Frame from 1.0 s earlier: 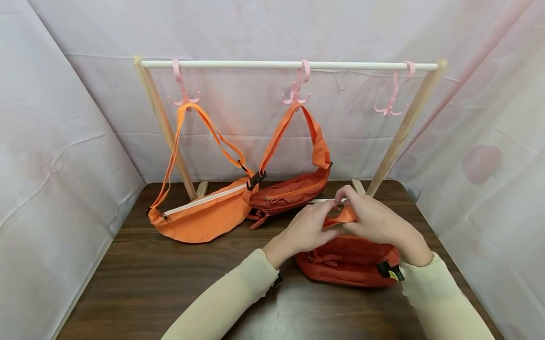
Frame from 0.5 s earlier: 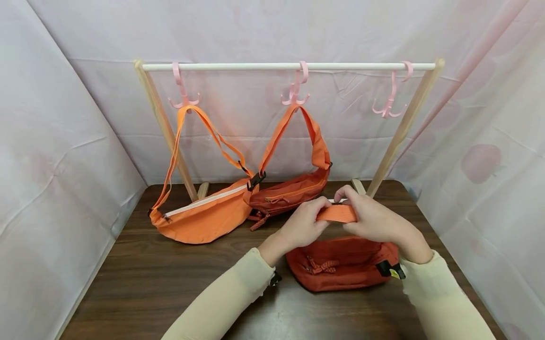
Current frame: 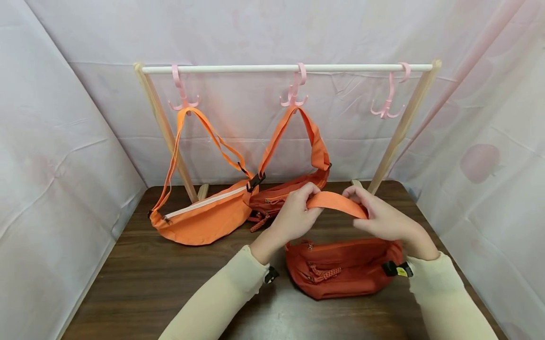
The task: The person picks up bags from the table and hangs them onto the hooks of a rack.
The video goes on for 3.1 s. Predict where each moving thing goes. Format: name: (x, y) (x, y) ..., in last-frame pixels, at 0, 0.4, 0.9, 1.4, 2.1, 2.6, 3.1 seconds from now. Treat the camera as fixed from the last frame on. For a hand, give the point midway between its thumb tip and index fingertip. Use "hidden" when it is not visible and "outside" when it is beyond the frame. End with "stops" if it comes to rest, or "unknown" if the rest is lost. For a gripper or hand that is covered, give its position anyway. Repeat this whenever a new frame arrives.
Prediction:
dark orange waist bag: (343, 268) (345, 271) (337, 276) (326, 260) (330, 234) (339, 227) (353, 209)
right hand: (346, 211) (349, 207) (359, 207) (366, 198) (381, 178) (396, 165) (410, 138)

